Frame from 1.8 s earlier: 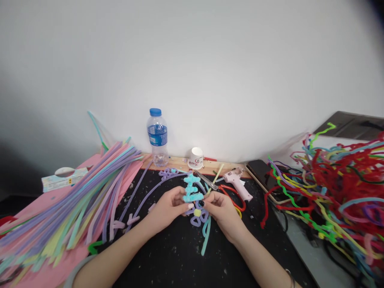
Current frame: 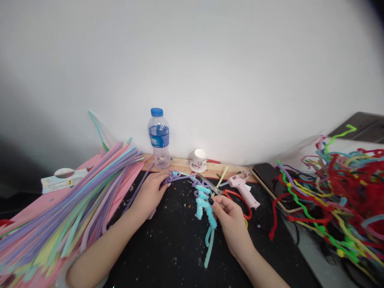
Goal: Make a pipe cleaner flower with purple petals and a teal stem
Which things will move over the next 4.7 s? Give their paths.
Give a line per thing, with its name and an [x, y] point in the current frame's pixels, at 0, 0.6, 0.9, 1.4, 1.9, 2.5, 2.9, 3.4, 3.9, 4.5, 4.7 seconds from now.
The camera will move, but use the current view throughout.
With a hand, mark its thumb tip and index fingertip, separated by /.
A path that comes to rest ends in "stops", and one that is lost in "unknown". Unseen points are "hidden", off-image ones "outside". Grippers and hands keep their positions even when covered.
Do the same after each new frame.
teal branched pipe cleaner stem: [203, 202] [211, 191] [207, 193] [204, 195] [199, 198] stops
small purple looped pipe cleaner flower: hidden [192, 198] [201, 210] [201, 213] [203, 210] [202, 212] [201, 222] [200, 215] [201, 218] [201, 218] [211, 204]
left hand: [170, 181]/[172, 174] [191, 197]/[192, 196] [199, 207]/[194, 207] [199, 208]/[195, 198] [198, 209]/[197, 200] [202, 213]/[201, 218] [205, 220]/[202, 230] [204, 214]/[199, 224] [204, 217]/[199, 227] [202, 218]/[204, 231] [189, 200]/[191, 203]
right hand: [211, 200]/[211, 206] [218, 198]/[216, 197] [212, 203]/[210, 201] [212, 201]/[212, 200] [207, 212]/[205, 213] [204, 215]/[205, 229] [205, 215]/[209, 234] [211, 214]/[207, 222] [204, 217]/[204, 235] [204, 212]/[204, 227] [216, 200]/[216, 214]

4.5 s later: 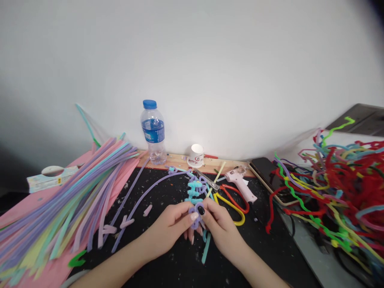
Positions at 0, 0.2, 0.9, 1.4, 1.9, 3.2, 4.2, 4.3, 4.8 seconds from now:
teal branched pipe cleaner stem: [194, 194] [194, 194] [186, 184] [184, 187] [186, 187] [187, 186] [190, 190] [187, 186] [188, 187]
small purple looped pipe cleaner flower: [197, 214] [208, 200] [205, 205] [196, 201] [195, 203] [196, 201] [194, 209] stops
left hand: [199, 214]/[200, 227] [186, 196]/[188, 199] [188, 195]/[183, 191] [189, 196]/[191, 190] [191, 200]/[190, 194] [191, 198]/[189, 196] [191, 201]/[188, 195] stops
right hand: [200, 207]/[201, 222] [213, 195]/[213, 209] [208, 195]/[211, 204] [204, 199]/[208, 198] [201, 201]/[202, 199] [199, 205]/[201, 202] [193, 215]/[192, 205] [193, 214]/[195, 207] [194, 214]/[195, 209]

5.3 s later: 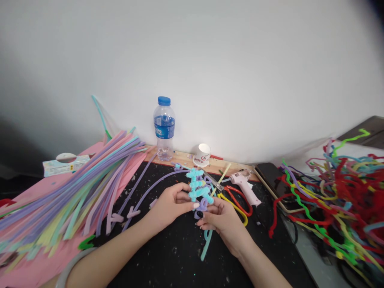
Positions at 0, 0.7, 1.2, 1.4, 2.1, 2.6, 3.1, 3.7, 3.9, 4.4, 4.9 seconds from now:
left hand: [199, 205]/[194, 194] [198, 207]/[198, 196] [197, 204]/[197, 195] [196, 204]/[197, 195] [198, 210]/[198, 198] [199, 211]/[201, 200] [200, 213]/[204, 198] [201, 214]/[203, 201] [201, 212]/[203, 201] [200, 211]/[200, 194] [199, 211]/[200, 194]
right hand: [197, 214]/[199, 206] [201, 204]/[204, 208] [200, 209]/[203, 207] [200, 210]/[203, 206] [201, 206]/[205, 205] [206, 201]/[204, 205] [207, 200]/[204, 204] [208, 199]/[207, 202] stops

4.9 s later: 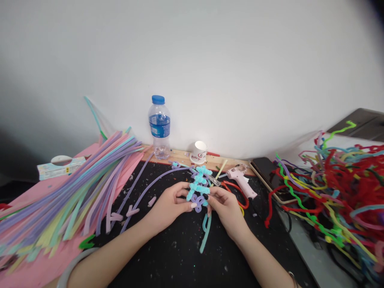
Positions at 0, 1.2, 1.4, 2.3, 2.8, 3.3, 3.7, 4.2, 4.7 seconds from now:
teal branched pipe cleaner stem: [200, 184] [206, 178] [202, 181] [193, 186] [199, 190] [202, 186] [202, 185] [195, 198] [193, 204]
small purple looped pipe cleaner flower: [199, 203] [185, 193] [179, 187] [177, 188] stops
left hand: [197, 206]/[197, 190] [189, 194]/[191, 183] [179, 189]/[185, 176] [192, 193]/[192, 196] [195, 198]/[196, 200] [192, 193]/[195, 187] [193, 195]/[196, 186] [193, 198]/[190, 196] [186, 196]/[177, 205]
right hand: [205, 195]/[204, 195] [211, 191]/[209, 190] [208, 193]/[207, 193] [201, 201]/[198, 198] [201, 202]/[201, 205] [206, 198]/[207, 202] [206, 195]/[205, 198] [218, 188]/[210, 191] [210, 196]/[210, 206]

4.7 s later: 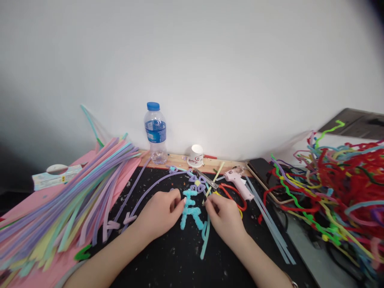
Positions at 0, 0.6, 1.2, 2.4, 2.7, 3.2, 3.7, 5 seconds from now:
teal branched pipe cleaner stem: [191, 208] [191, 202] [195, 197] [189, 209] [189, 217] stops
purple pipe cleaner flower with yellow center: [197, 184] [197, 184] [197, 184] [197, 184] [197, 184] [197, 184] [197, 184] [190, 202]
left hand: [183, 200]/[175, 210] [191, 198]/[189, 213] [192, 201]/[191, 199] [187, 201]/[187, 198] [175, 190]/[177, 191] [168, 185]/[166, 187] [173, 193]/[169, 195] [189, 201]/[189, 189]
right hand: [208, 199]/[207, 210] [203, 202]/[196, 205] [204, 201]/[204, 198] [201, 207]/[197, 209] [200, 209]/[196, 206] [211, 199]/[208, 206] [208, 189]/[204, 179] [201, 202]/[195, 192]

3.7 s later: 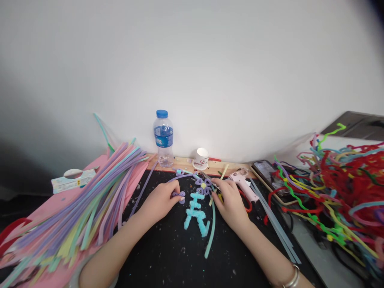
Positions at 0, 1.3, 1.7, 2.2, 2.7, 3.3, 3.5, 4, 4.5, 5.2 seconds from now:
purple pipe cleaner flower with yellow center: [203, 186] [199, 203] [198, 206] [199, 206] [199, 206] [199, 206] [199, 206] [200, 207] [199, 206] [202, 204]
left hand: [181, 196]/[177, 197] [197, 203]/[197, 192] [201, 207]/[197, 204] [202, 208]/[197, 205] [203, 207]/[198, 200] [203, 207]/[197, 200] [202, 207]/[194, 197] [201, 207]/[203, 198] [199, 205]/[199, 201] [201, 203]/[198, 203]
right hand: [214, 191]/[210, 181] [209, 204]/[203, 194] [208, 204]/[202, 195] [209, 204]/[200, 195] [209, 205]/[199, 194] [208, 205]/[199, 200] [208, 204]/[197, 202] [208, 202]/[206, 200] [206, 206]/[203, 202] [210, 200]/[204, 194]

